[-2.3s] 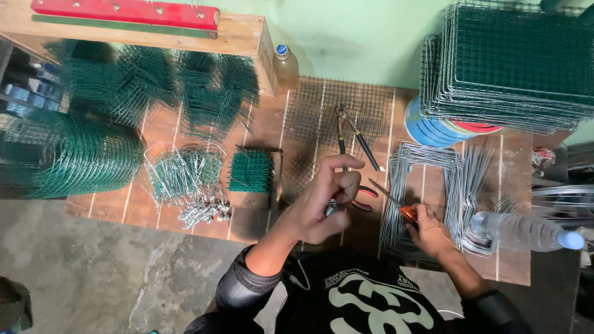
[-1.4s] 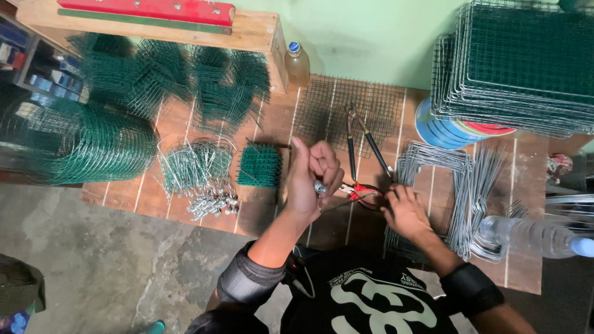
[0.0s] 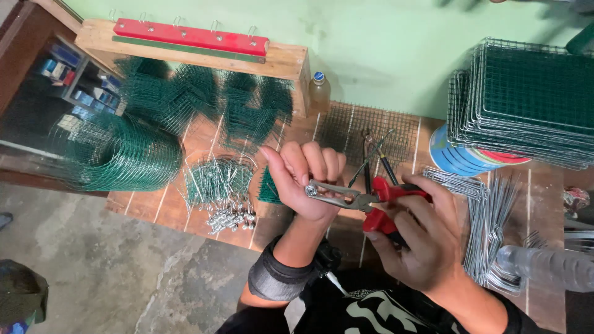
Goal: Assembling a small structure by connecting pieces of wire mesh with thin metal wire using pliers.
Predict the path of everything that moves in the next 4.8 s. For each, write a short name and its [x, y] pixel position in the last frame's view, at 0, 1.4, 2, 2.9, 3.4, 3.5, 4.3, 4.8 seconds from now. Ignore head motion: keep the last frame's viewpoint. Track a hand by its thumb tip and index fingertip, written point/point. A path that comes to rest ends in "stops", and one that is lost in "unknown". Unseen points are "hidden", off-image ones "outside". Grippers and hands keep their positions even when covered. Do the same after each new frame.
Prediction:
red-handled long-nose pliers: [376, 204] [362, 205] [361, 206] [370, 204] [368, 209] [368, 209] [402, 203] [386, 206]
small wire-framed mesh panel with spring: [366, 161] [368, 157] [369, 157] [374, 157] [371, 155] [371, 156] [370, 202] [371, 184]
left hand: [262, 150]/[301, 177] [262, 164]/[303, 184] [267, 164]/[307, 182] [270, 164]/[307, 182] [269, 173]/[308, 185] [270, 171]/[308, 184] [308, 132]/[327, 167] [291, 142]/[321, 171]
right hand: [369, 228]/[385, 208] [352, 230]/[369, 212] [361, 221]/[367, 197] [370, 214]/[380, 209] [374, 221]/[382, 214] [371, 218]/[379, 212] [409, 228]/[424, 221] [387, 229]/[399, 209]

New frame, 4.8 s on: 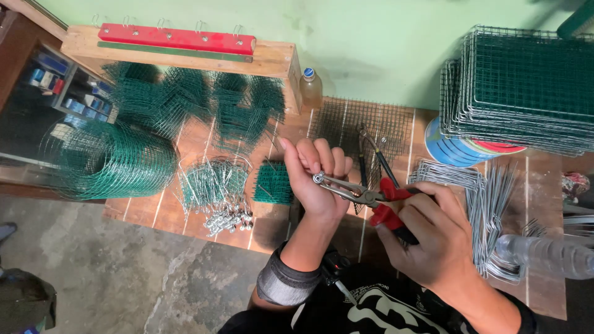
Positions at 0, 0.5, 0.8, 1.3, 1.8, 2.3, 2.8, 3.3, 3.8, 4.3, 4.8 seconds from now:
red-handled long-nose pliers: [381, 201] [379, 199] [380, 200] [379, 205] [378, 207] [374, 209] [373, 208] [387, 197] [388, 186] [387, 193] [383, 202]
small wire-framed mesh panel with spring: [364, 180] [363, 169] [358, 165] [355, 175] [354, 174] [354, 186] [357, 187] [350, 195] [362, 207] [361, 202] [356, 200]
left hand: [281, 141]/[312, 169] [278, 141]/[310, 166] [279, 149]/[312, 172] [284, 155]/[314, 178] [282, 164]/[316, 178] [285, 154]/[317, 175] [288, 149]/[320, 165] [298, 132]/[324, 152] [309, 131]/[330, 151] [312, 133]/[331, 154] [304, 138]/[326, 164]
right hand: [382, 225]/[393, 204] [378, 221]/[393, 206] [379, 225]/[397, 213] [373, 229]/[394, 221] [373, 237]/[389, 222] [374, 232]/[382, 223] [375, 230]/[382, 222] [391, 225]/[393, 212] [386, 213]/[404, 200] [388, 223]/[403, 210] [388, 231]/[399, 214]

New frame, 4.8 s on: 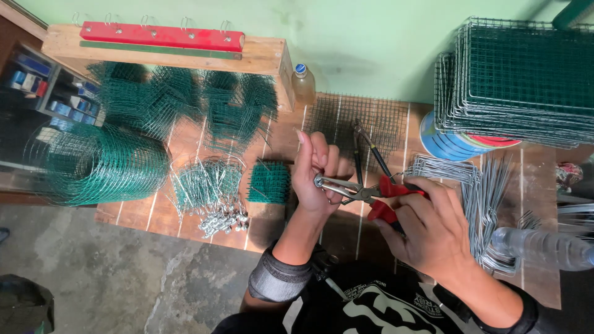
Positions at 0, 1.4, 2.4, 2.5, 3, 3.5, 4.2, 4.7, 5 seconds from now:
red-handled long-nose pliers: [378, 198] [392, 193] [402, 194] [406, 197] [438, 200] [443, 207] [427, 203] [423, 207] [419, 206]
small wire-framed mesh panel with spring: [351, 197] [347, 218] [356, 222] [358, 219] [377, 209] [380, 205] [385, 244] [386, 250] [386, 250]
left hand: [296, 135]/[320, 161] [320, 140]/[343, 163] [338, 156]/[358, 179] [342, 160]/[358, 183] [368, 187]/[376, 202] [356, 181]/[369, 198] [369, 184]/[379, 214] [375, 187]/[388, 220] [374, 186]/[386, 214]
right hand: [384, 226]/[394, 210] [395, 214]/[398, 206] [403, 214]/[406, 209] [404, 215]/[409, 209] [436, 224]/[451, 212] [441, 218]/[453, 213] [419, 208]/[444, 198] [407, 219]/[440, 206] [415, 210]/[431, 184]

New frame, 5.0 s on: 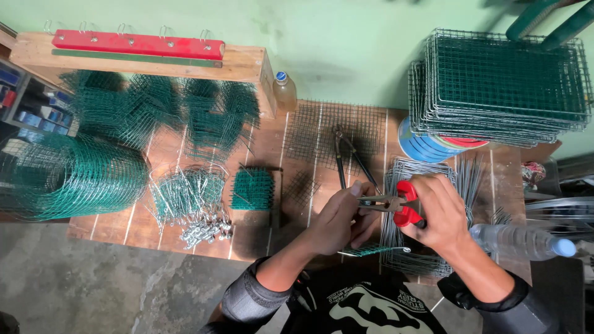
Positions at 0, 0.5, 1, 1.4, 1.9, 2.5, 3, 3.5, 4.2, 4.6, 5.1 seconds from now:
red-handled long-nose pliers: [400, 203] [400, 205] [404, 207] [396, 199] [389, 198] [385, 208] [378, 209] [365, 213] stops
small wire-framed mesh panel with spring: [371, 248] [370, 252] [376, 243] [352, 250] [351, 241] [331, 194] [306, 147] [352, 142] [341, 162] [335, 164] [336, 173]
left hand: [357, 186]/[370, 213] [364, 193]/[381, 216] [370, 196]/[379, 216] [353, 189]/[371, 194] [351, 209]/[363, 181] [302, 172]/[298, 160] [302, 172]/[293, 170] [360, 204]/[347, 200] [332, 171]/[345, 152] [328, 173]/[337, 153] [340, 199]/[340, 166]
right hand: [397, 209]/[411, 182] [400, 202]/[406, 182] [400, 201]/[409, 182] [397, 211]/[401, 181] [394, 215]/[393, 180] [387, 221]/[396, 202] [383, 224]/[386, 200] [366, 172]/[360, 171] [371, 191]/[360, 188] [371, 207]/[362, 209] [373, 211]/[365, 222]

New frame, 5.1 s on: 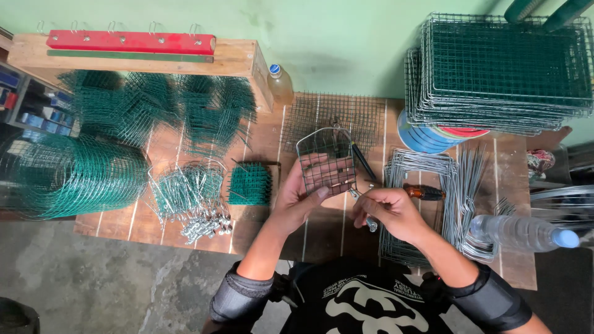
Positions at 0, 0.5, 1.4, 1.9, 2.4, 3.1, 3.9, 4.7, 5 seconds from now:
small wire-framed mesh panel with spring: [327, 164] [324, 162] [265, 183] [190, 211] [186, 192] [184, 181] stops
left hand: [327, 190]/[327, 157] [321, 179]/[314, 156] [242, 201]/[250, 186] [186, 248]/[185, 240] [174, 227]/[168, 224] [159, 235]/[159, 238] [223, 262]/[225, 258] [366, 237]/[378, 230] [379, 232]/[391, 232]
right hand: [364, 202]/[357, 213] [364, 196]/[360, 207] [295, 208]/[297, 209] [216, 231]/[218, 231] [213, 223]/[207, 201] [215, 229]/[208, 220] [296, 223]/[294, 220] [440, 226]/[438, 220] [447, 234]/[446, 230]

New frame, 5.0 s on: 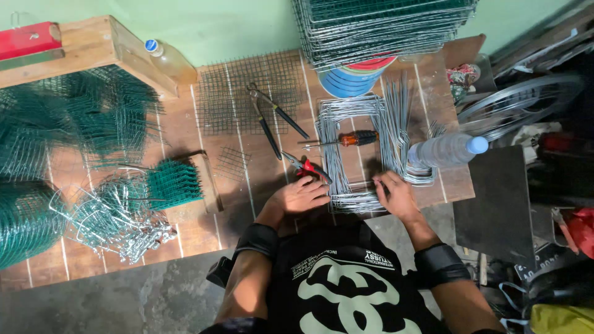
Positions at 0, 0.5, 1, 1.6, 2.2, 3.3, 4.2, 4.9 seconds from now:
bent silver wire piece: hidden hidden hidden hidden hidden [422, 197] [429, 203] [453, 206]
left hand: [317, 200]/[328, 197] [339, 196]/[348, 190] [389, 181]/[393, 178] [402, 185]/[408, 180] [397, 186]/[400, 180] [401, 198]/[407, 191] [410, 186]/[413, 177] [414, 172]/[418, 160]
right hand: [378, 183]/[376, 179] [410, 191]/[411, 186] [417, 192]/[421, 187] [418, 188]/[423, 181] [414, 192]/[418, 182] [419, 204]/[431, 196] [437, 205]/[442, 204] [473, 199]/[482, 207]

